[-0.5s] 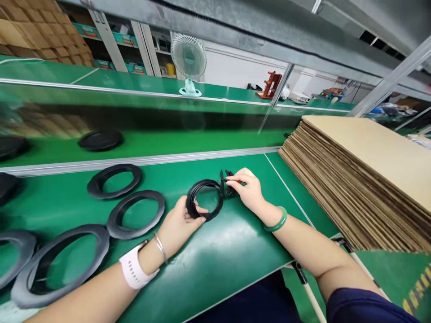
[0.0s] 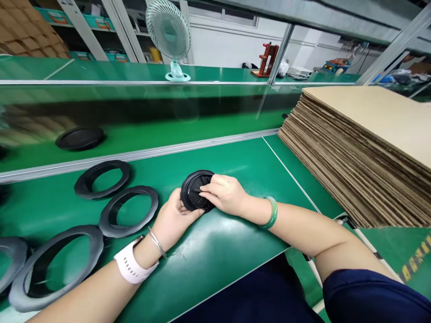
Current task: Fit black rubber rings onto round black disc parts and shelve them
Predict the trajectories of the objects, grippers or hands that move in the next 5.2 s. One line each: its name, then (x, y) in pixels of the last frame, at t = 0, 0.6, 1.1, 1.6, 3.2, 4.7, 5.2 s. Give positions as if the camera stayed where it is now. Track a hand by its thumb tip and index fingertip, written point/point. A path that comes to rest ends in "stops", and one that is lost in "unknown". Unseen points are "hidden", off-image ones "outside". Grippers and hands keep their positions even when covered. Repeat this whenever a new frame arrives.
black rubber ring: (199, 191) (198, 191) (199, 192) (199, 190) (223, 159) (185, 131) (185, 131)
round black disc: (200, 191) (201, 190) (201, 191) (200, 190) (222, 158) (185, 130) (185, 130)
left hand: (206, 209)/(192, 194) (207, 209)/(193, 196) (207, 210)/(192, 195) (206, 207)/(189, 194) (198, 215)/(199, 204) unknown
right hand: (202, 194)/(202, 191) (204, 194)/(204, 193) (202, 194)/(198, 188) (210, 181)/(207, 167) (231, 152)/(227, 151) (242, 139)/(247, 135) (262, 118)/(268, 114)

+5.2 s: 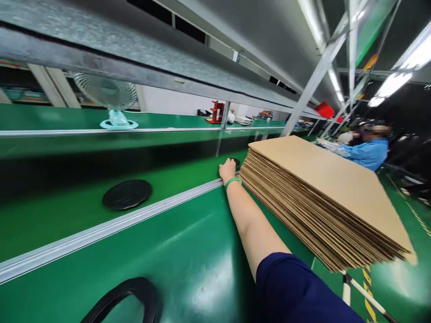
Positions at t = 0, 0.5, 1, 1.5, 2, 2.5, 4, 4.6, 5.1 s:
black rubber ring: hidden (122, 309) (118, 315) (125, 314) (128, 311) stops
round black disc: (235, 163) (216, 167) (194, 189) outside outside outside outside (123, 321) (124, 321)
right hand: (222, 166)/(227, 161) (216, 167)/(218, 167) (198, 185)/(199, 183) outside/(123, 321) outside outside/(115, 312) outside outside outside

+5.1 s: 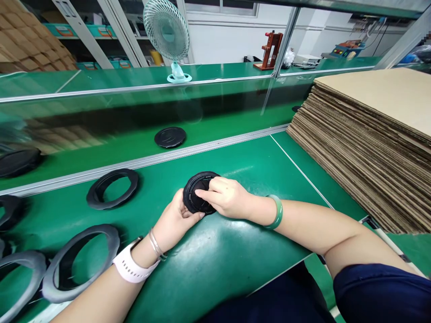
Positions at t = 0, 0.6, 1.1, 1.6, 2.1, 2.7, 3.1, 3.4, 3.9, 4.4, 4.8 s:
black rubber ring: (202, 193) (203, 194) (200, 197) (198, 200) (219, 160) (218, 148) (212, 125) stops
round black disc: (202, 193) (203, 194) (200, 197) (197, 199) (218, 159) (217, 146) (212, 124) stops
black rubber ring: (112, 188) (112, 188) (112, 188) (112, 188) (112, 188) (192, 186) (202, 195) (202, 195) (204, 194) (203, 191) (192, 185)
round black disc: (296, 109) (296, 109) (296, 109) (296, 109) (296, 109) (296, 109) (296, 109) (296, 109) (276, 109) (235, 143) (242, 177)
left hand: (206, 212)/(195, 191) (208, 213)/(196, 192) (206, 214)/(191, 185) (195, 197)/(193, 190) (171, 191)/(144, 175) (192, 202)/(198, 194) (182, 191)/(196, 194) unknown
right hand: (207, 196)/(198, 194) (204, 196)/(198, 187) (208, 183)/(207, 180) (199, 202)/(201, 183) (221, 159)/(225, 153) (226, 140)/(224, 137) (249, 116)/(252, 110) (270, 111)/(279, 108) (269, 113)/(274, 113) (236, 146)/(237, 146) (241, 160)/(238, 158)

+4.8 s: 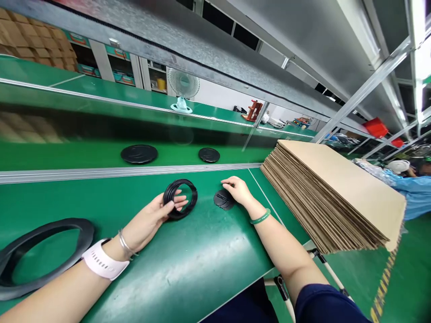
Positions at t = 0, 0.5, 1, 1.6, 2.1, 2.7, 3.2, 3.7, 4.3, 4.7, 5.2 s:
black rubber ring: (181, 199) (190, 207) (192, 209) (192, 210) (193, 210) (192, 210) stops
round black disc: (224, 198) (220, 194) (195, 205) (192, 209) (192, 209) (193, 209) (193, 210) (193, 211) stops
left hand: (176, 201)/(179, 192) (190, 221)/(184, 211) (193, 225)/(187, 209) (193, 227)/(187, 210) (195, 226)/(187, 211) (193, 227)/(186, 211) stops
right hand: (225, 185)/(222, 183) (219, 193)/(218, 192) (197, 209)/(196, 207) (193, 214)/(192, 211) (196, 212)/(192, 212) (194, 212)/(193, 211) (193, 212)/(192, 210) (194, 215)/(189, 208) stops

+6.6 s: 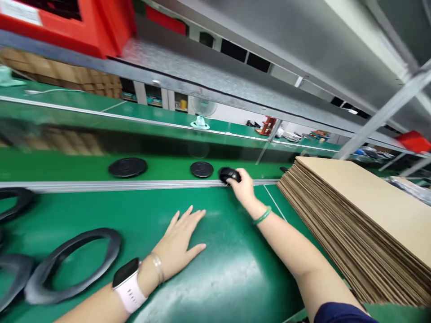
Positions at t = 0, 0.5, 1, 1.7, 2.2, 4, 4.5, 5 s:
black rubber ring: (230, 176) (236, 168) (229, 167) stops
round black disc: (230, 175) (236, 167) (229, 167) stops
black rubber ring: (73, 266) (73, 266) (73, 266) (73, 266) (73, 266) hidden hidden (194, 223)
round black disc: (284, 169) (284, 169) (284, 169) hidden hidden hidden hidden (224, 201)
left hand: (204, 241)/(204, 215) (206, 249)/(207, 224) (206, 248)/(207, 226) (210, 255)/(219, 233) (146, 278)/(164, 244) unknown
right hand: (227, 183)/(230, 175) (234, 178)/(242, 170) (234, 183)/(242, 175) (234, 197)/(241, 186) (236, 202)/(242, 191) unknown

